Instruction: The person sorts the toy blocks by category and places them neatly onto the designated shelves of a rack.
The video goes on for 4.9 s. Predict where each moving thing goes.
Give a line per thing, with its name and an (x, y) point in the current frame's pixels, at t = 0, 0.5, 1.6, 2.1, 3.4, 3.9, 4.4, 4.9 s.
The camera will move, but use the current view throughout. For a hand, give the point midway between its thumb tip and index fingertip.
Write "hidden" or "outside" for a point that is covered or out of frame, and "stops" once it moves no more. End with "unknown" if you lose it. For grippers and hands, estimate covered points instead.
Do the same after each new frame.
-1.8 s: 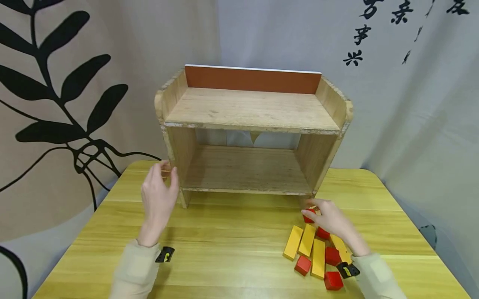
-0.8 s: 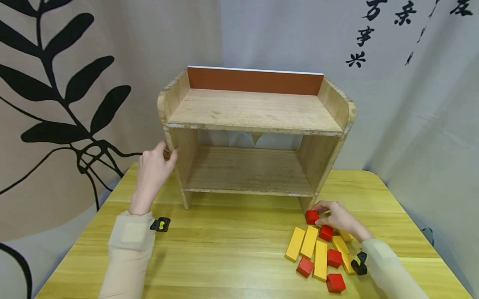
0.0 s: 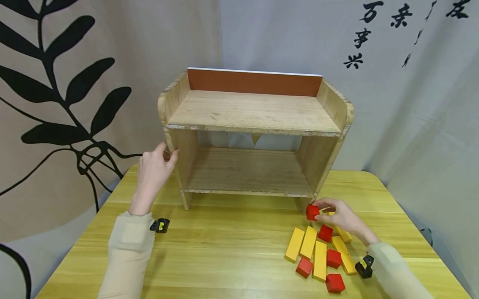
red cube block: (312, 213) (296, 200) (242, 123) (226, 114) (203, 110) stops
right hand: (308, 211) (293, 200) (242, 124) (223, 113) (201, 119) (213, 130) (254, 175) (282, 217)

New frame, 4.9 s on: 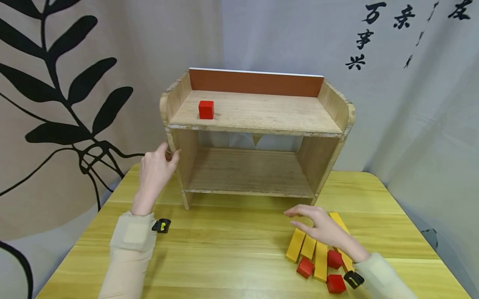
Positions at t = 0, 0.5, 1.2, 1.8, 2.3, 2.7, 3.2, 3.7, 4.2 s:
red cube block: (305, 267) (305, 267) (306, 268) (294, 248) (282, 213) (272, 193) (264, 165) (253, 134) (245, 120)
right hand: (283, 218) (297, 256) (300, 267) (289, 248) (278, 212) (269, 194) (261, 165) (251, 135) (242, 119)

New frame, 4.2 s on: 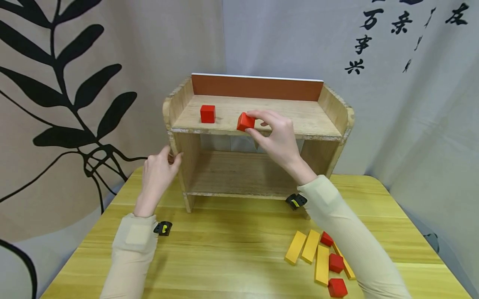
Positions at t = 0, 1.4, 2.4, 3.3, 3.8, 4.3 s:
red cube block: (245, 123) (234, 116) stops
right hand: (243, 122) (229, 122) (244, 145) (297, 197) (318, 222) (320, 234)

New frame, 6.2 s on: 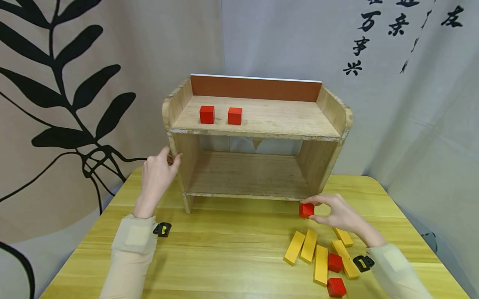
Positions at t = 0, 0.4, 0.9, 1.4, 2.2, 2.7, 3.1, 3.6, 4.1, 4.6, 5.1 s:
red cube block: (307, 210) (291, 195) (275, 169) (267, 136) (260, 118) stops
right hand: (302, 210) (288, 195) (272, 170) (264, 136) (258, 116) (255, 115) (256, 114) (260, 119) (283, 154) (302, 208) (320, 244)

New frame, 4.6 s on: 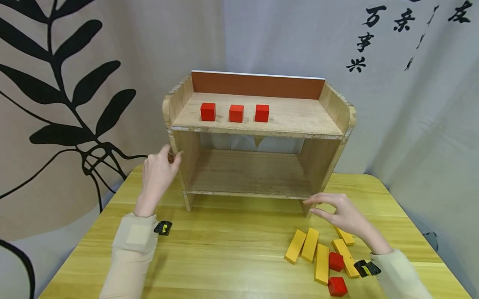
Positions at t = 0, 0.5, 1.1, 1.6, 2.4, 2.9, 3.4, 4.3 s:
red cube block: (337, 261) (337, 261) (336, 261) (335, 257) (325, 236) (319, 217) (312, 193) (298, 130)
right hand: (304, 206) (321, 243) (328, 259) (326, 254) (319, 233) (314, 213) (309, 192) (297, 127)

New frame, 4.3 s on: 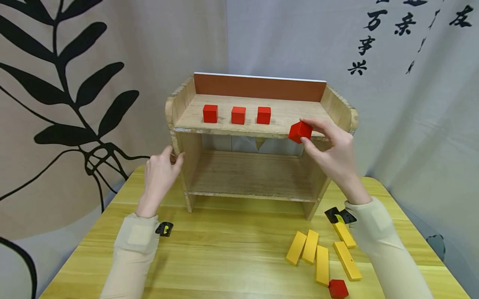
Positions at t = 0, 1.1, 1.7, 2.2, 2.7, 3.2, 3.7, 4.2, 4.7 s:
red cube block: (300, 132) (289, 121) (284, 116) stops
right hand: (299, 129) (284, 119) (280, 115) (280, 115) (282, 124) (292, 153) (299, 193) (308, 236) (320, 268)

